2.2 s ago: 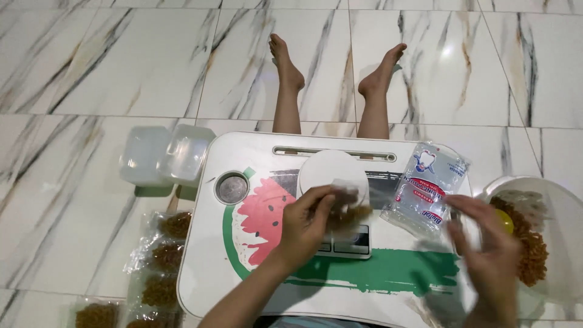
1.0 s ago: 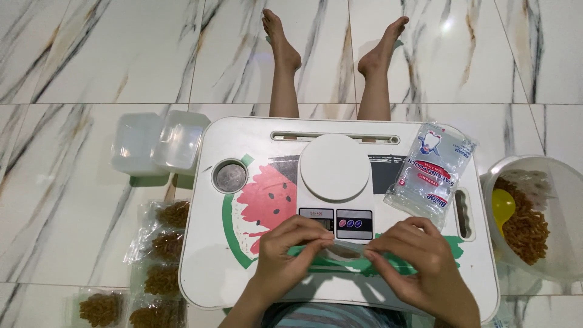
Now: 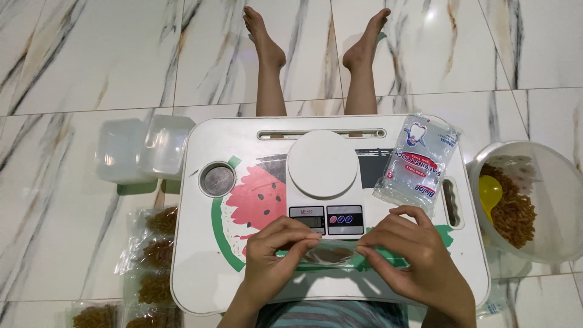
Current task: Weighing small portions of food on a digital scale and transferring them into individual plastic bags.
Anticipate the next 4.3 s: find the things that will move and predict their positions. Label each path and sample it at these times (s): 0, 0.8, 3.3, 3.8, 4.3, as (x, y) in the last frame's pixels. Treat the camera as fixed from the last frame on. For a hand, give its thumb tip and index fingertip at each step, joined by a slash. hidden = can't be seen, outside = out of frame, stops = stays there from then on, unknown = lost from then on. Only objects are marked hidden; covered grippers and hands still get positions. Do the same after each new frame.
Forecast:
small clear plastic bag of brown snacks: (333, 253) (331, 246) (130, 260) (129, 259) (103, 273)
left hand: (315, 243)/(318, 236) (313, 239)/(316, 232) (144, 256)/(133, 249) (146, 248)/(140, 250) (58, 227)/(60, 227)
right hand: (362, 253)/(360, 251) (356, 246)/(352, 240) unknown

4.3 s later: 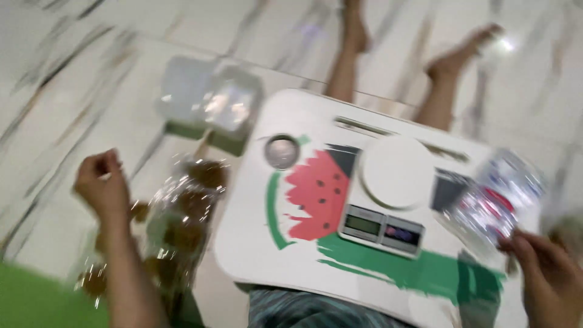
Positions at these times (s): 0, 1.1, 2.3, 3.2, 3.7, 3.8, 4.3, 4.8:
small clear plastic zip bag: hidden hidden (446, 229) (440, 233) (439, 228) (438, 227) (430, 223) (437, 270)
printed pack of plastic pouches: (493, 200) (494, 205) (508, 215) stops
left hand: (113, 158)/(114, 159) (454, 284)/(459, 248) (434, 270)/(434, 248) (432, 269)/(423, 256) (429, 268)/(427, 265) (427, 267)/(425, 265) (439, 279)/(445, 265) (434, 285)/(466, 249)
right hand: (519, 245)/(519, 239) (471, 247)/(474, 237) (432, 274)/(442, 255) (434, 276)/(448, 265) (429, 268)/(452, 254) (433, 267)/(452, 256) (440, 275)/(444, 252) (426, 288)/(438, 271)

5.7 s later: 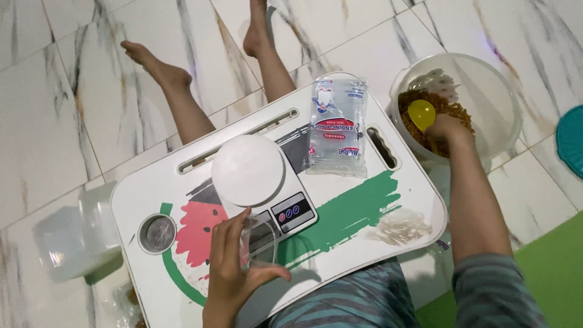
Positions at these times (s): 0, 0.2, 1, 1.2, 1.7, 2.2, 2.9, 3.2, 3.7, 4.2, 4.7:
small clear plastic zip bag: (260, 241) (257, 243) (255, 251) (256, 251) (259, 252) (292, 271) (290, 274) (277, 265) (291, 224) (289, 225) (260, 240)
yellow plastic scoop: (421, 114) (421, 113) (422, 127) (420, 119) (438, 109) (442, 113) (420, 127) (417, 127) (403, 136) (403, 136) (414, 125)
left hand: (295, 275)/(247, 211) (294, 279)/(246, 215) (292, 291)/(245, 218) (292, 295)/(246, 219) (292, 300)/(251, 218) (318, 298)/(300, 248) (280, 307)/(291, 251) (298, 295)/(279, 230) (311, 237)/(276, 194) (310, 235)/(273, 198) (290, 254)/(240, 211)
right hand: (429, 136)/(436, 133) (431, 136)/(434, 133) (444, 131)/(447, 131) (441, 128)/(439, 118) (463, 123)/(465, 129) (469, 129)/(471, 129) (440, 135)/(446, 137) (431, 132)/(443, 133) (324, 240)/(310, 224) (356, 185)/(349, 178) (431, 136)/(437, 136)

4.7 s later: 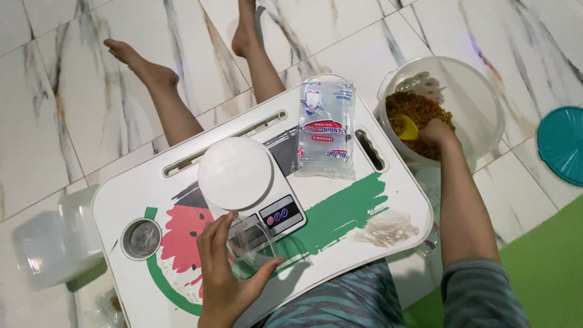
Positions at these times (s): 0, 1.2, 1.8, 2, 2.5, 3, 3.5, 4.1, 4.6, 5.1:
small clear plastic zip bag: (251, 244) (255, 245) (258, 242) (263, 233) (276, 216) (278, 212) (269, 217) (198, 240) (236, 168) (250, 165)
yellow plastic scoop: (406, 128) (425, 113) (428, 104) (416, 112) (299, 181) (260, 206) (286, 169) (459, 114) (445, 131) (430, 136)
left hand: (282, 258)/(231, 214) (286, 264)/(237, 214) (290, 264)/(243, 211) (290, 252)/(249, 202) (296, 229)/(253, 188) (296, 224)/(248, 189) (294, 231)/(243, 189) (129, 268)/(180, 190) (251, 182)/(223, 132) (281, 176)/(253, 124)
right hand: (423, 139)/(428, 139) (454, 126)/(454, 134) (460, 120)/(454, 126) (453, 122)/(449, 127) (355, 168)/(358, 173) (347, 193)/(345, 187) (389, 177)/(383, 164) (495, 120)/(497, 124) (474, 145)/(483, 144) (447, 149)/(465, 146)

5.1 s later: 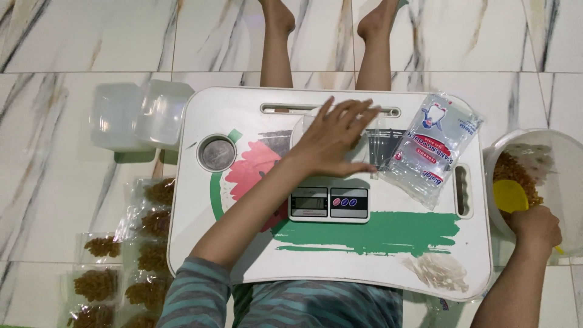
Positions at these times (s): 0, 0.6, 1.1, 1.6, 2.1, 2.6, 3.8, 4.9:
small clear plastic zip bag: (342, 144) (337, 139) (337, 139) (330, 143) (331, 192) (338, 250) (340, 259) (341, 227)
left hand: (373, 167)/(374, 107) (180, 187)/(190, 178) (312, 189)/(310, 162) (374, 163)/(372, 130) (319, 191)/(336, 164) (322, 238)/(325, 232) (319, 251)/(324, 248) (300, 257)/(299, 236)
right hand: (513, 216)/(533, 222) (509, 212)/(526, 220) (509, 219)/(522, 223) (507, 215)/(515, 225) (506, 201)/(511, 191) (361, 249)/(361, 246) (363, 270)/(364, 262) (404, 210)/(400, 213)

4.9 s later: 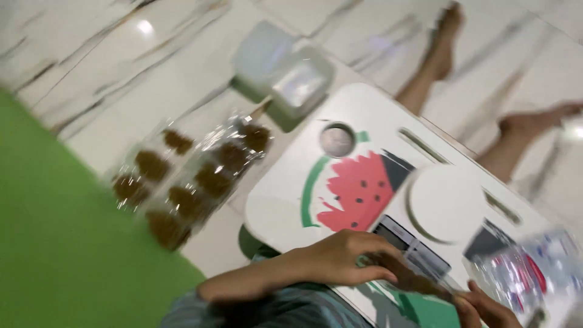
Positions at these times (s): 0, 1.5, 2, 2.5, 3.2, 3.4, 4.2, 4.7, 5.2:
small clear plastic zip bag: (414, 278) (185, 153) (185, 150) (199, 151) (246, 154) stops
small clear plastic zip bag: hidden hidden hidden hidden hidden hidden hidden (490, 279) (503, 293)
printed pack of plastic pouches: (527, 272) (527, 272) (527, 272) (527, 272) (538, 262) (532, 267) (532, 269) (538, 271) (560, 275)
left hand: (387, 281)/(398, 264) (160, 161)/(170, 165) (198, 152)/(179, 147) (183, 127)/(175, 118) (457, 287)/(468, 289) (462, 302)/(486, 297) (474, 306)/(482, 284) (474, 304)/(478, 284) (471, 318)/(476, 298)

